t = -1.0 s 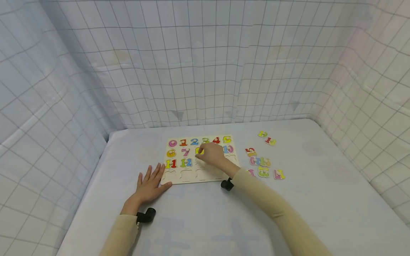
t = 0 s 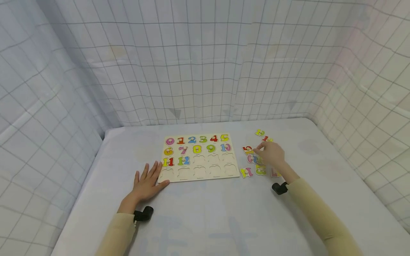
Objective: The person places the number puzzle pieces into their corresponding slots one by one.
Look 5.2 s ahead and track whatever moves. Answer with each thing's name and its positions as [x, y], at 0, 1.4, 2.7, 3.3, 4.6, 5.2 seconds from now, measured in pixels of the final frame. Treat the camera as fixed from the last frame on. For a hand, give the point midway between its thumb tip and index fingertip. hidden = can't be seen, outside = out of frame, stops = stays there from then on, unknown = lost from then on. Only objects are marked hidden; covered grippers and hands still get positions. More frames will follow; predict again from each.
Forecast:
yellow and green number 13 puzzle piece: [261, 170] [258, 168] [198, 160] stops
right hand: [249, 151] [251, 168] [193, 159] [193, 160] [221, 153] [240, 171]

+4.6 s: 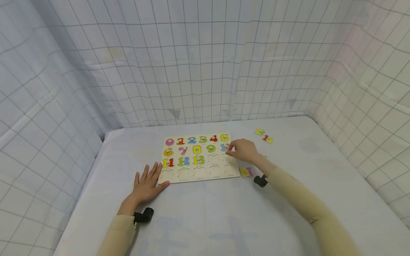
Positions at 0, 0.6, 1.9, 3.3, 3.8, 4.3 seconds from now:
pink and yellow number 14 puzzle piece: [246, 172] [246, 172] [249, 169] [212, 159] stops
right hand: [221, 154] [240, 171] [241, 168] [208, 159] [208, 159] [212, 157]

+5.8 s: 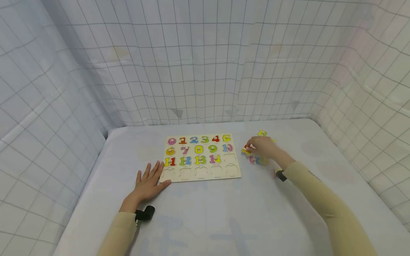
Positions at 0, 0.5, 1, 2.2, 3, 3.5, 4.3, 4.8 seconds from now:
yellow and red number 15 puzzle piece: [247, 150] [232, 155] [229, 157] stops
green and orange number 16 puzzle piece: [264, 161] [264, 161] [264, 161] [264, 161] [265, 159] [252, 153] [182, 170] [170, 172]
right hand: [241, 150] [227, 156] [224, 158] [253, 152] [257, 160] [246, 154] [178, 169] [165, 172]

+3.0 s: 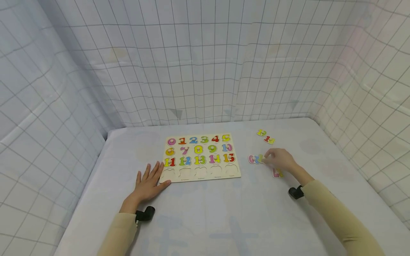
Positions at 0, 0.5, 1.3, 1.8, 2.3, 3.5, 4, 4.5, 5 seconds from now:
green and orange number 16 puzzle piece: [265, 159] [251, 153] [182, 170] [169, 172] stops
right hand: [257, 159] [245, 153] [178, 169] [165, 172] [163, 174] [247, 163] [269, 174] [270, 173] [267, 168]

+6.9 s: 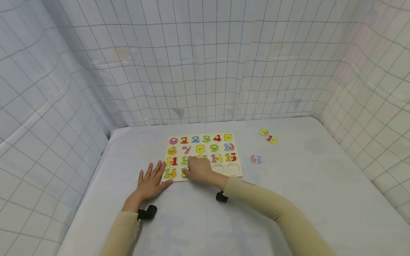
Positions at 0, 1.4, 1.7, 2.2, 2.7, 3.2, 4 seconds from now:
red and yellow number 18 puzzle piece: [272, 139] [272, 139] [272, 139] [272, 139] [271, 138] [272, 138] [226, 147]
right hand: [180, 170] [197, 154] [237, 136] [264, 138] [266, 139] [267, 138] [219, 148]

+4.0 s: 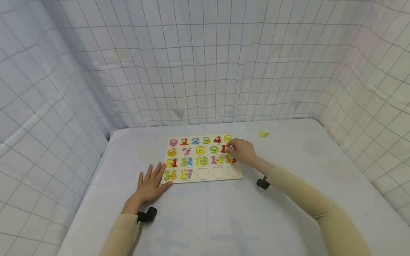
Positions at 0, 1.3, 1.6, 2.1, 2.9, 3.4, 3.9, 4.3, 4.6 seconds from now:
red and yellow number 18 puzzle piece: [226, 149] [202, 173] stops
yellow and green number 19 puzzle piece: [264, 134] [264, 134] [264, 134] [264, 134] [264, 134] [263, 132] [264, 134] [260, 130] [247, 137]
right hand: [219, 150] [195, 172] [195, 172] [217, 142] [258, 130] [258, 134] [259, 134] [255, 131] [240, 138]

